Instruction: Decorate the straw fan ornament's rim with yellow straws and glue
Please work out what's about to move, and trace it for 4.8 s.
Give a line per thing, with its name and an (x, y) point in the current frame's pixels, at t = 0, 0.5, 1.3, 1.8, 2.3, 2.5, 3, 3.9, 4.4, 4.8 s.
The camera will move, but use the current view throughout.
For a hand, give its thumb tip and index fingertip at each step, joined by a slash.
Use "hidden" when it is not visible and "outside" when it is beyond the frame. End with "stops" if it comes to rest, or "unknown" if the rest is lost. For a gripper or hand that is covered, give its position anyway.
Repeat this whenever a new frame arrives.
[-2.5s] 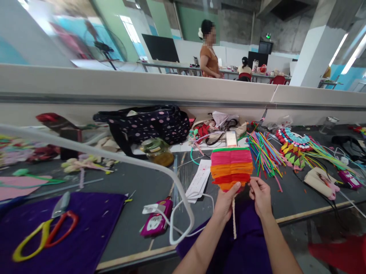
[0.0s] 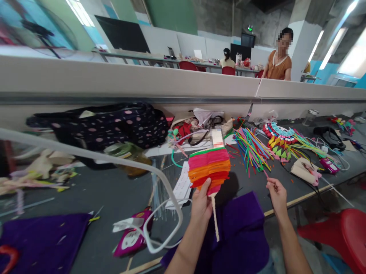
striped straw fan ornament: (209, 170) (201, 173) (208, 174) (200, 180) (199, 184) (194, 188) (207, 197) (174, 186) (173, 178) (182, 170)
scissors with red and yellow handles: hidden hidden hidden hidden (217, 163) (217, 163) (217, 163) (217, 163) (213, 168) (242, 182)
left hand: (212, 179)/(210, 175) (203, 181)/(201, 176) (208, 187)/(211, 182) (204, 190)/(202, 185) (203, 193)/(200, 190) (198, 197)/(196, 193) (209, 207)/(209, 205) (183, 192)/(180, 189) (181, 185)/(178, 181) (188, 180)/(188, 178)
right hand: (268, 182)/(268, 180) (229, 218)/(224, 214) (229, 197)/(227, 200) (257, 203)/(260, 212) (312, 209)/(309, 210) (321, 202)/(319, 202) (273, 189)/(273, 189) (222, 167)/(219, 166) (220, 169)/(216, 165) (236, 191)/(243, 172)

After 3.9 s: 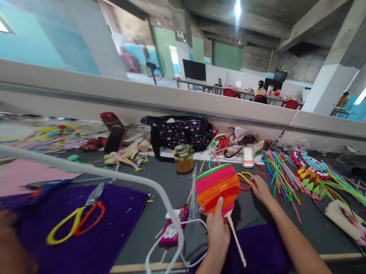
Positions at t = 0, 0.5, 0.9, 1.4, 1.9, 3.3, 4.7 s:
striped straw fan ornament: (217, 190) (217, 182) (227, 177) (243, 181) (246, 184) (238, 180) (247, 189)
scissors with red and yellow handles: (243, 180) (243, 183) (275, 204) (269, 207) (270, 209) (280, 203) (287, 207)
left hand: (224, 197)/(220, 193) (222, 190)/(220, 186) (230, 187)/(229, 185) (246, 192)/(248, 194) (249, 199)/(252, 197) (242, 190)/(240, 185) (255, 202)/(249, 192)
right hand: (252, 184)/(249, 183) (249, 185)/(246, 180) (269, 212)/(275, 195) (260, 218)/(274, 198) (261, 217)/(274, 198) (281, 199)/(269, 200) (275, 203)/(276, 198)

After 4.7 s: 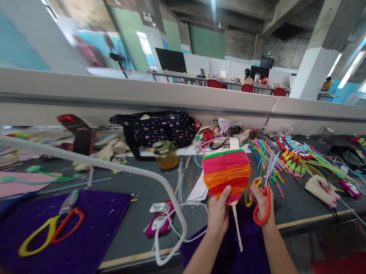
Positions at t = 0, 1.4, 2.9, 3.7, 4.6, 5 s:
striped straw fan ornament: (226, 176) (248, 198) (248, 229) (248, 230) (244, 212) (231, 187)
scissors with red and yellow handles: (264, 187) (271, 179) (279, 216) (280, 215) (264, 174) (258, 184)
left hand: (233, 187)/(229, 179) (231, 200)/(237, 207) (244, 204)/(242, 205) (246, 203)/(245, 204) (235, 191)/(234, 191) (218, 181)/(217, 178)
right hand: (253, 185)/(256, 181) (264, 185)/(264, 177) (279, 235)/(272, 223) (272, 232)/(274, 225) (261, 183)/(266, 173) (251, 187)/(254, 180)

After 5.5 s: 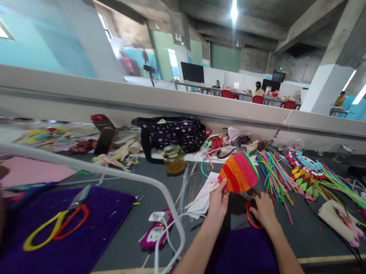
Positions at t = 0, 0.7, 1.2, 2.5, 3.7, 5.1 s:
striped straw fan ornament: (238, 173) (242, 165) (244, 166) (245, 171) (244, 172) (233, 159)
left hand: (227, 180)/(224, 178) (235, 175)/(231, 176) (239, 186)/(236, 179) (244, 182)/(241, 177) (238, 179)/(239, 178) (239, 180)/(237, 179)
right hand: (252, 205)/(253, 193) (241, 182)/(239, 184) (255, 175)/(255, 178) (264, 176)/(261, 178) (257, 179)/(259, 181) (236, 203)/(237, 206)

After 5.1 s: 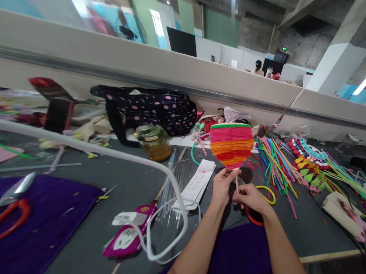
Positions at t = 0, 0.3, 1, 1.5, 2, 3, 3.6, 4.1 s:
striped straw fan ornament: (232, 145) (212, 143) (227, 145) (232, 147) (236, 148) (235, 148) (238, 150) (252, 157)
left hand: (239, 171)/(236, 170) (228, 166)/(226, 167) (236, 170)/(235, 171) (239, 173)/(237, 172) (241, 173)/(241, 172) (241, 173)/(239, 173) (244, 175)/(242, 173) (258, 187)/(256, 183)
right hand: (233, 197)/(235, 201) (251, 184)/(250, 191) (234, 188)/(233, 182) (273, 169)/(270, 173) (260, 172)/(261, 171) (257, 173)/(258, 185) (260, 172)/(258, 176) (257, 180)/(256, 181)

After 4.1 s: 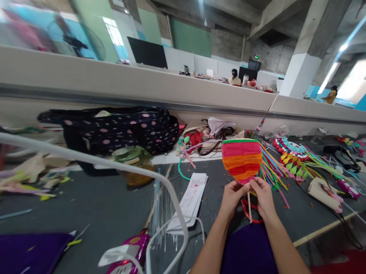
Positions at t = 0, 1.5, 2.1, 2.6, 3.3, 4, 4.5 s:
striped straw fan ornament: (242, 161) (257, 177) (256, 177) (256, 178) (254, 183) (255, 200) (255, 199)
left hand: (252, 187)/(250, 183) (250, 187)/(248, 178) (249, 187)/(249, 177) (250, 190)/(248, 177) (230, 174)/(239, 178) (242, 187)/(240, 189) (242, 185)/(240, 187)
right hand: (250, 181)/(250, 182) (268, 202)/(269, 196) (267, 201)/(268, 196) (267, 202)/(268, 197) (271, 208)/(269, 201) (290, 212)/(285, 211) (290, 212)/(282, 206)

